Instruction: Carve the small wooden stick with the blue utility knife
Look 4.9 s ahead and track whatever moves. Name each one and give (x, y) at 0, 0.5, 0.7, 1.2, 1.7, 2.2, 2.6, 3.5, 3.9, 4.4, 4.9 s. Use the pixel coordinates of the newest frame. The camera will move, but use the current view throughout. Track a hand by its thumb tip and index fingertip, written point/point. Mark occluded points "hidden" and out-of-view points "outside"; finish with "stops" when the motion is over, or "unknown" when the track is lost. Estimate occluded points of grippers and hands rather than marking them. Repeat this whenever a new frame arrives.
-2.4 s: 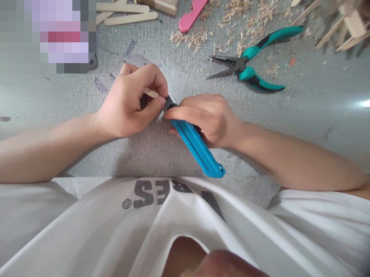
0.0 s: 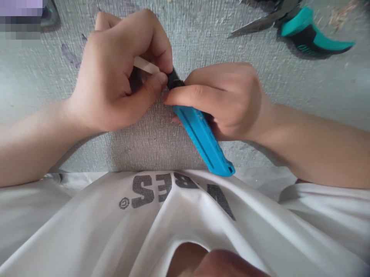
left hand: (166, 76)/(160, 73) (170, 87)/(162, 75) (171, 82)/(162, 74) (162, 79)/(160, 74) (163, 90)/(186, 77) (165, 84)/(160, 77) (165, 79)/(160, 75) (167, 77)/(161, 76) (168, 76)/(162, 76) (167, 78)/(162, 77) (165, 78)/(161, 77)
right hand: (176, 113)/(162, 96) (173, 117)/(159, 98) (172, 117)/(158, 96) (179, 114)/(162, 99) (183, 111)/(165, 98) (174, 116)/(163, 98) (175, 116)/(163, 97) (169, 126)/(159, 98) stops

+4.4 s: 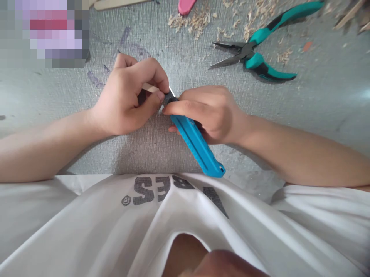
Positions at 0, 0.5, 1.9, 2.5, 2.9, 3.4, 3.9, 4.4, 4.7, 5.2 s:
right hand: (170, 131)/(158, 111) (169, 131)/(158, 110) (169, 130)/(159, 110) (173, 123)/(161, 110) stops

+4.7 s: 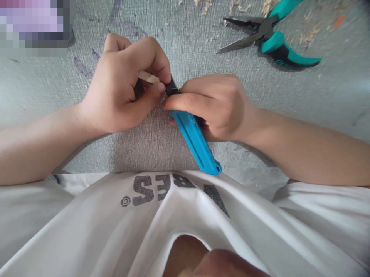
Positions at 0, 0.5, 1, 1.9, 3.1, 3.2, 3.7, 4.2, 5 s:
left hand: (171, 90)/(160, 86) (166, 91)/(159, 86) (161, 90)/(158, 86) (158, 86)/(161, 82) (159, 84)/(161, 81) (159, 87)/(162, 83) (161, 88)/(161, 85) (160, 89)/(161, 83) (159, 85)/(160, 85)

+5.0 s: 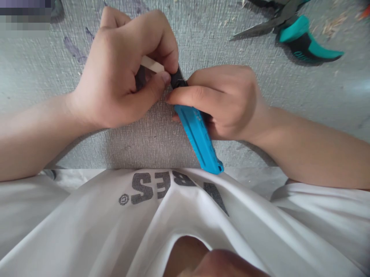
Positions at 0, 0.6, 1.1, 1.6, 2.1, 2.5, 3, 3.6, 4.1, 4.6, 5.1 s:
left hand: (162, 74)/(163, 75) (164, 74)/(165, 71) (164, 75)/(163, 71) (164, 75)/(163, 70) (170, 76)/(162, 72) (170, 80)/(162, 73) (164, 78)/(164, 70) (161, 77)/(164, 67) (163, 79)/(163, 71) (168, 78)/(162, 69) (172, 79)/(162, 71)

